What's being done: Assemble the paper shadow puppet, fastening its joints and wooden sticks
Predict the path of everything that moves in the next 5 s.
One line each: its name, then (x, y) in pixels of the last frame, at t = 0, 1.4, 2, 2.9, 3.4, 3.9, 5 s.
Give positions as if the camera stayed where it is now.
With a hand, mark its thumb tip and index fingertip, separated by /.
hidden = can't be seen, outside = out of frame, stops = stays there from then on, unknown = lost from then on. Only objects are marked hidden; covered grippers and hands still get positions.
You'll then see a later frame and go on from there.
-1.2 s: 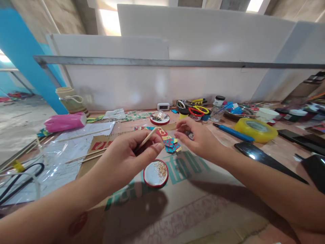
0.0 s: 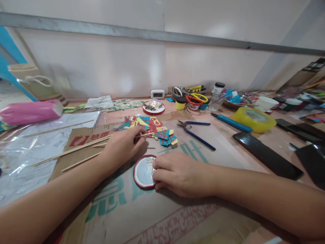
small red-rimmed lid of brass fasteners: (146, 172) (172, 117) stops
wooden skewer stick: (145, 136) (145, 140) (151, 150) (154, 152) stops
left hand: (143, 136)/(144, 135) (148, 140)/(150, 138) (153, 148)/(156, 148) (156, 150)/(158, 151) (155, 150)/(157, 150) stops
right hand: (154, 185)/(157, 181) (163, 151)/(160, 141) (162, 149)/(164, 143) (161, 149)/(161, 142) (162, 149)/(162, 142) (162, 150)/(161, 143) (162, 149)/(163, 144)

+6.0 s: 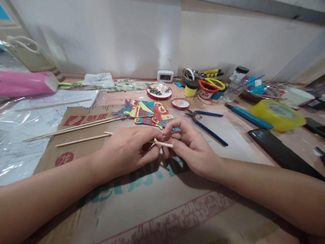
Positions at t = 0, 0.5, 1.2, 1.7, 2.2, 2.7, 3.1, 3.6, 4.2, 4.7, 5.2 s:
wooden skewer stick: (158, 143) (158, 148) (159, 147) (159, 146) (162, 146) (160, 142) (161, 147) (164, 147) (165, 148) (165, 149) (163, 150)
left hand: (156, 143)/(161, 143) (158, 147)/(160, 148) (159, 146)/(161, 147) (158, 146)/(161, 146) (159, 148)/(162, 145) (161, 146)/(162, 143) (161, 147)/(162, 146) (161, 149)/(165, 143) (162, 149)/(165, 144) (162, 149)/(162, 147) (164, 153)/(161, 150)
right hand: (165, 141)/(166, 136) (166, 143)/(168, 140) (168, 143)/(168, 139) (167, 144)/(167, 140) (164, 149)/(161, 136) (170, 149)/(170, 137) (167, 151)/(165, 138) (164, 152)/(162, 135) (166, 155)/(161, 135) (166, 154)/(160, 136) (168, 151)/(166, 135)

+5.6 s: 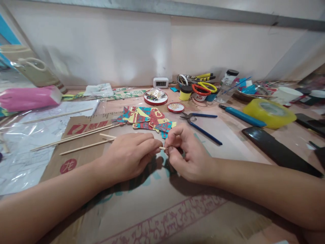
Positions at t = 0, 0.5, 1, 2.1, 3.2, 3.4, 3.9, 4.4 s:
right hand: (170, 152)/(169, 145) (170, 152)/(168, 147) (166, 154)/(164, 147) (166, 154)/(166, 146) (170, 154)/(170, 153) (170, 152)/(169, 150) (167, 151)/(167, 145) (162, 147)/(159, 151)

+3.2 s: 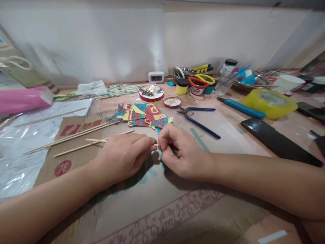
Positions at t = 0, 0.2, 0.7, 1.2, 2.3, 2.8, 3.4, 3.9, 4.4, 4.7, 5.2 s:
wooden skewer stick: (155, 145) (155, 144) (151, 144) (150, 144) (143, 141) (146, 143) (156, 149) stops
left hand: (151, 146)/(148, 151) (149, 143)/(150, 147) (152, 146)/(151, 146) (150, 144)/(149, 146) (141, 142)/(143, 144) (146, 145)/(147, 146) (151, 150)/(152, 149) (153, 150)/(153, 147) stops
right hand: (165, 151)/(165, 150) (165, 149)/(163, 147) (163, 148)/(161, 142) (156, 144)/(154, 148) (159, 138)/(149, 147) (158, 138)/(154, 134) (158, 151)/(146, 135) (159, 149)/(145, 137) stops

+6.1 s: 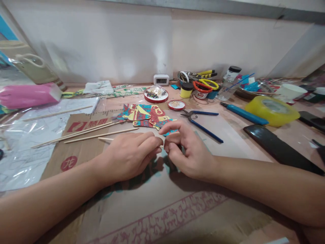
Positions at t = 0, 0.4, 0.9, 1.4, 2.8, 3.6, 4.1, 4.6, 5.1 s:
wooden skewer stick: (161, 146) (161, 146) (161, 148) (161, 146) (160, 140) (163, 147) (162, 145) stops
left hand: (155, 147)/(158, 148) (156, 147)/(156, 149) (157, 146)/(154, 151) (158, 146)/(153, 151) (158, 141)/(153, 147) (157, 146)/(159, 151) (158, 145)/(158, 149) (157, 144)/(156, 150) (157, 142)/(155, 148)
right hand: (167, 150)/(159, 135) (167, 153)/(162, 142) (168, 154)/(165, 142) (169, 151)/(166, 145) (171, 146)/(169, 145) (171, 152)/(171, 147) (172, 152)/(171, 147) (171, 150)/(170, 147) (171, 148)/(169, 145)

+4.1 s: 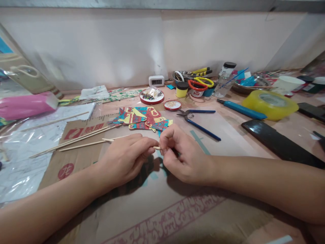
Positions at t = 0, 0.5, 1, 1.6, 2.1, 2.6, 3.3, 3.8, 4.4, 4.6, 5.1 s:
wooden skewer stick: (156, 148) (156, 146) (156, 145) (156, 146) (157, 145) (157, 142) (156, 142) (87, 152) (155, 143) (154, 143) (155, 150)
left hand: (152, 147)/(153, 152) (151, 146)/(151, 152) (151, 145)/(151, 150) (152, 147)/(151, 151) (148, 146)/(151, 149) (151, 143)/(150, 151) (153, 143)/(153, 149) (149, 151)/(154, 146) (152, 144)/(151, 147) (151, 145)/(155, 143) (151, 150)/(154, 153)
right hand: (166, 154)/(164, 149) (166, 152)/(163, 149) (165, 150)/(162, 147) (165, 150)/(162, 148) (165, 148)/(161, 147) (165, 145)/(162, 145) (164, 147)/(161, 144) (161, 146)/(160, 143) (159, 144)/(160, 139) (161, 147)/(162, 141) (163, 155)/(163, 149)

